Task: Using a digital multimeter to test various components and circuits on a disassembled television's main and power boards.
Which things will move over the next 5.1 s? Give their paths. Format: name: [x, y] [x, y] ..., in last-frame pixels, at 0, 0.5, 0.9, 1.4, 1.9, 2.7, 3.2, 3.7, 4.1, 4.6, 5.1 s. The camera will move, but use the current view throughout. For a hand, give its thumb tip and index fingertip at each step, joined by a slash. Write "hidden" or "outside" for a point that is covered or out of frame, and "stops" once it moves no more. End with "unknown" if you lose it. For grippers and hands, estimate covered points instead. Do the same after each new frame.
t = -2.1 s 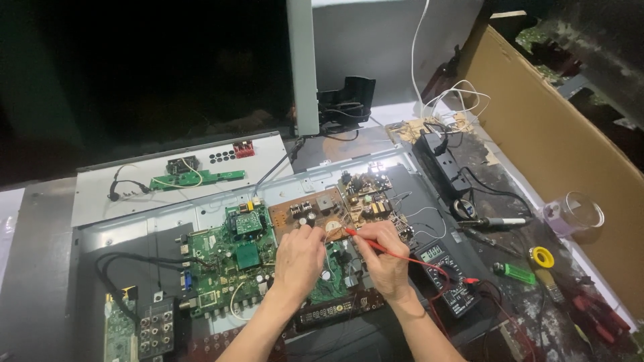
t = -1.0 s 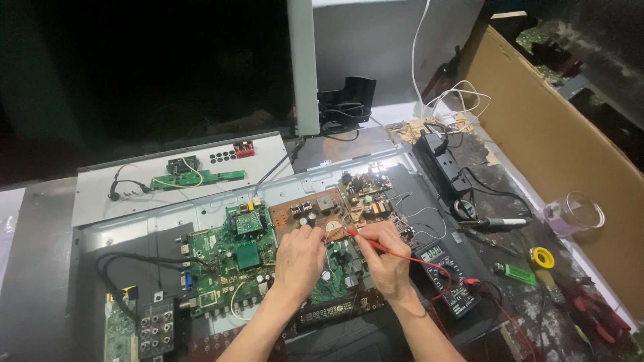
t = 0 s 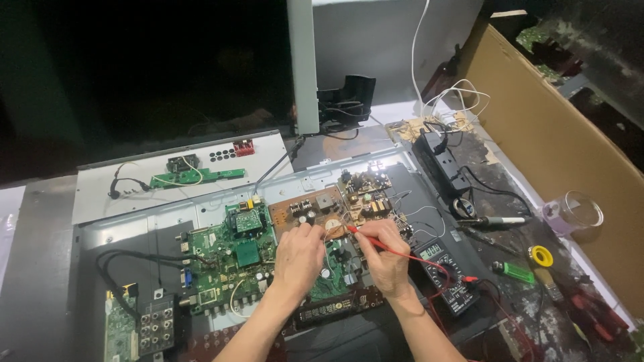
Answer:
red multimeter probe: [369, 238] [376, 238] [366, 271] [364, 290] [361, 297] stops
left hand: [320, 244]/[322, 241] [303, 242]/[305, 237] [296, 269]/[295, 267] [331, 282]/[322, 270] [320, 278]/[317, 280] [342, 289]/[326, 264] [333, 283]/[331, 273] [332, 280]/[326, 278] stops
right hand: [355, 233]/[356, 236] [364, 233]/[366, 232] [363, 270]/[360, 269] [361, 286]/[355, 288] [356, 294]/[353, 296] [352, 295]/[350, 295] [355, 296]/[351, 294] [353, 296]/[350, 296] [356, 295]/[352, 298] [350, 295]/[349, 296] [349, 294]/[349, 297]

